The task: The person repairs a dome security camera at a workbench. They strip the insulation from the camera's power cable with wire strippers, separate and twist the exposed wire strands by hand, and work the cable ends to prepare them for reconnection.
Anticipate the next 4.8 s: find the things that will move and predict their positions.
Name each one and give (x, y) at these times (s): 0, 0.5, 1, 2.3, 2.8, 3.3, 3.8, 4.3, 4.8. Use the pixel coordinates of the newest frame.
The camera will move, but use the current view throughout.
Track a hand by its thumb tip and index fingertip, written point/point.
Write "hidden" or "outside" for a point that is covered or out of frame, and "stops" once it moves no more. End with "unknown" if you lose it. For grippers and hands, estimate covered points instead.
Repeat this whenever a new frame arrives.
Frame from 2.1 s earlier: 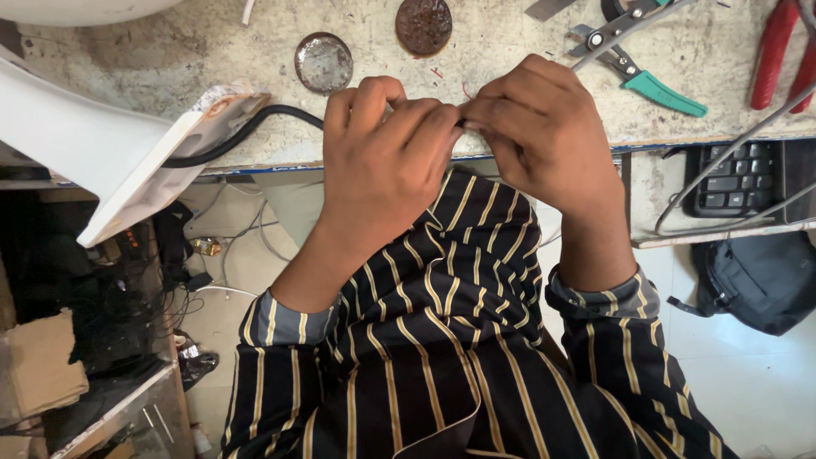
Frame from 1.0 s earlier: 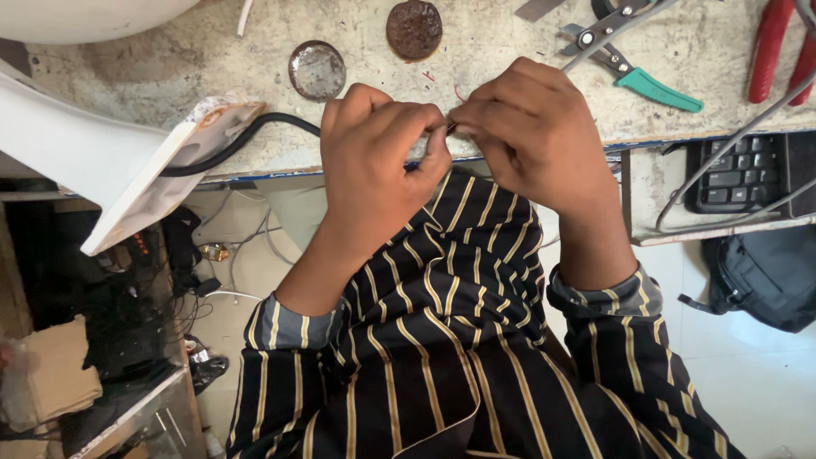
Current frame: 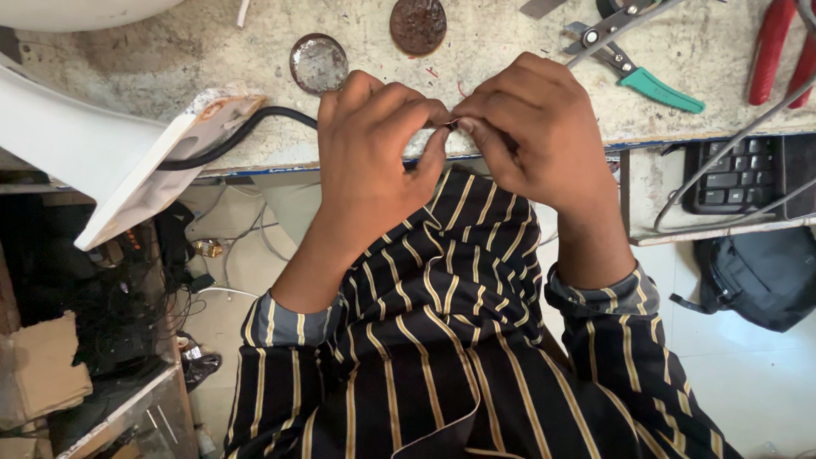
left hand: (444, 135)/(442, 119) (447, 144)/(442, 119) (444, 144)/(443, 118) (439, 142)/(436, 120) (438, 133)/(430, 126) (439, 137)/(428, 130) (435, 133)/(428, 132) (438, 134)/(428, 143) (434, 137)/(429, 137)

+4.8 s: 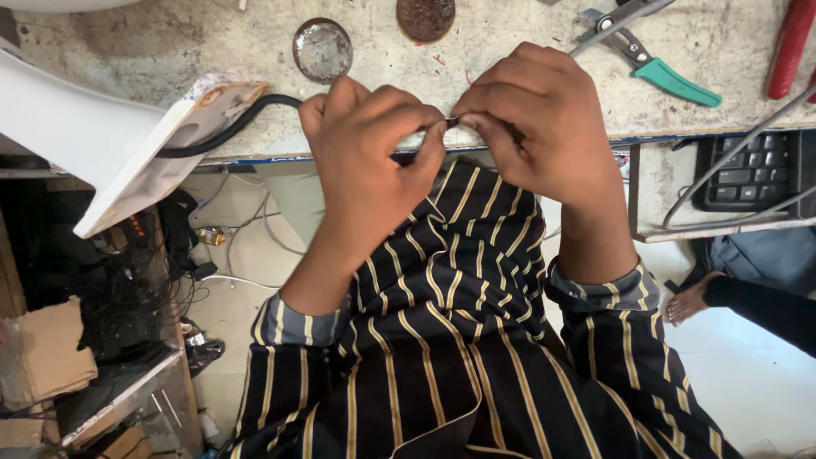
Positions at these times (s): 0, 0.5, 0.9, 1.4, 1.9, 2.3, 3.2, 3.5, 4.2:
left hand: (442, 127)/(436, 126) (434, 127)/(437, 120) (429, 124)/(435, 114) (435, 113)/(429, 109) (430, 132)/(428, 128) (427, 136)/(432, 130) (449, 132)/(438, 125) (455, 136)/(441, 125) (440, 135)/(438, 130)

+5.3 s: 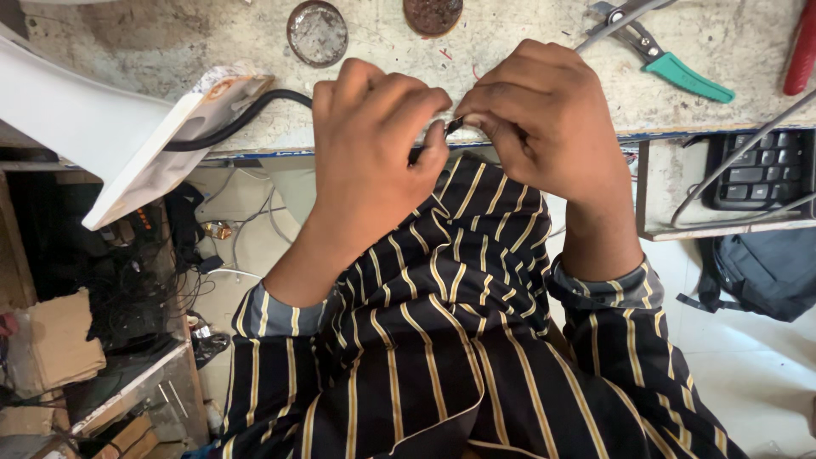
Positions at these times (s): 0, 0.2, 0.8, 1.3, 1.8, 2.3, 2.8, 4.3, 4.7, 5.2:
left hand: (433, 131)/(439, 112) (429, 146)/(430, 135) (438, 141)/(438, 134) (440, 136)/(441, 130) (445, 139)/(446, 123) (438, 130)/(452, 118) (479, 136)/(444, 111) (442, 130)/(446, 117) (444, 134)/(444, 114) (431, 118)/(438, 108)

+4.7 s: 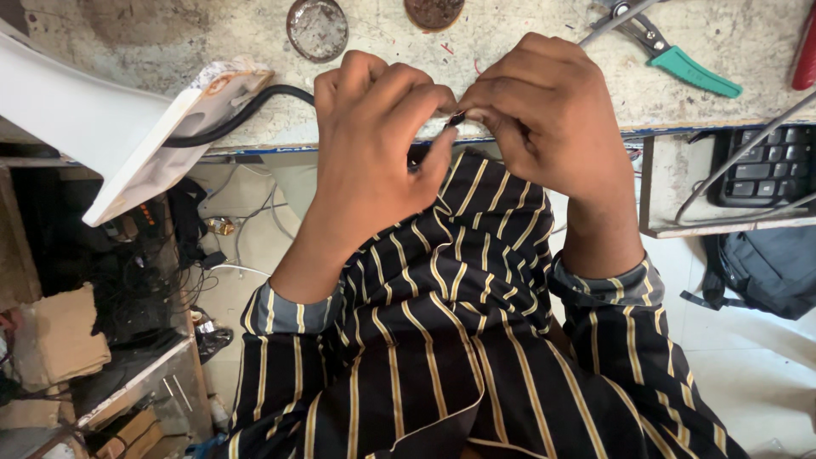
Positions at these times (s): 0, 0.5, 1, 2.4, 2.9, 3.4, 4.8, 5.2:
grey cable: (646, 5) (647, 4) (646, 5) (646, 12) (638, 17) outside outside outside
left hand: (446, 131)/(446, 110) (433, 115)/(440, 105) (442, 133)/(440, 125) (448, 126)/(444, 121) (434, 131)/(443, 121) (446, 106)/(438, 108) (424, 129)/(421, 117) (426, 110)/(428, 97)

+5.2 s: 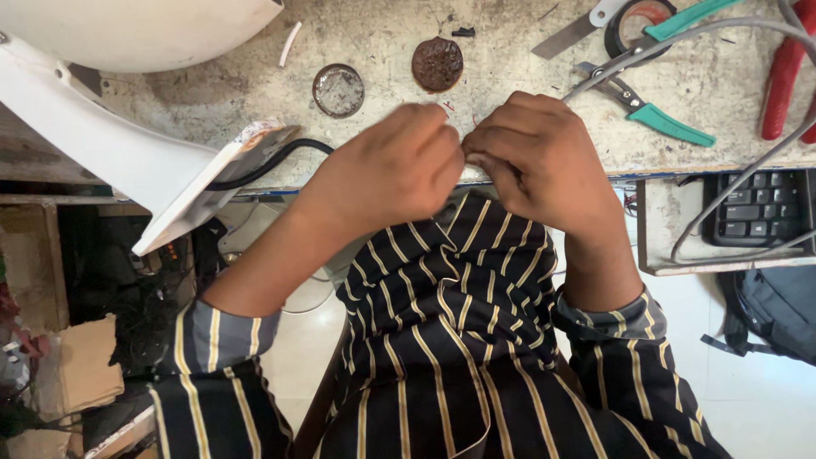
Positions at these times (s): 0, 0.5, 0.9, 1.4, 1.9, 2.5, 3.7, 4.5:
left hand: (435, 160)/(436, 149) (438, 177)/(437, 167) (449, 169)/(444, 163) (459, 168)/(451, 161) (456, 168)/(455, 161) (447, 170)/(461, 166) (434, 159)/(459, 142) (447, 144)/(441, 141)
right hand: (486, 160)/(475, 151) (478, 164)/(471, 156) (479, 160)/(472, 152) (482, 161)/(484, 154) (471, 171)/(478, 160) (467, 180)/(483, 140) (486, 158)/(484, 150) (469, 160)/(478, 156)

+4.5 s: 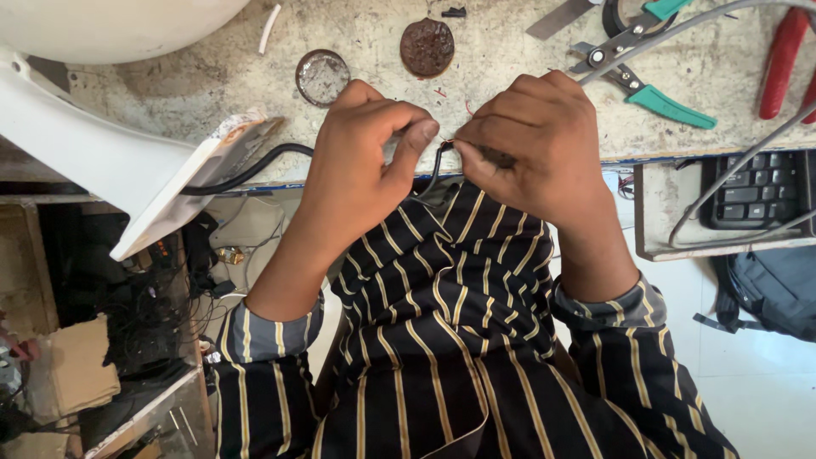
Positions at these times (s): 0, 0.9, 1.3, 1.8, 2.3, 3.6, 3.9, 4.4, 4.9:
grey cable: (691, 22) (682, 3) outside outside outside outside outside (603, 27) (603, 25)
left hand: (436, 132)/(430, 129) (427, 150)/(433, 132) (418, 151)/(418, 144) (425, 152)/(408, 150) (424, 126)/(403, 137) (420, 151)/(419, 132) (427, 144)/(424, 134) stops
right hand: (460, 148)/(469, 144) (455, 146)/(462, 135) (457, 145)/(459, 132) (457, 142)/(457, 128) (454, 140)/(455, 133) (456, 142)/(458, 133) (455, 147)/(455, 135) (570, 102)/(572, 85) (578, 96)/(580, 70)

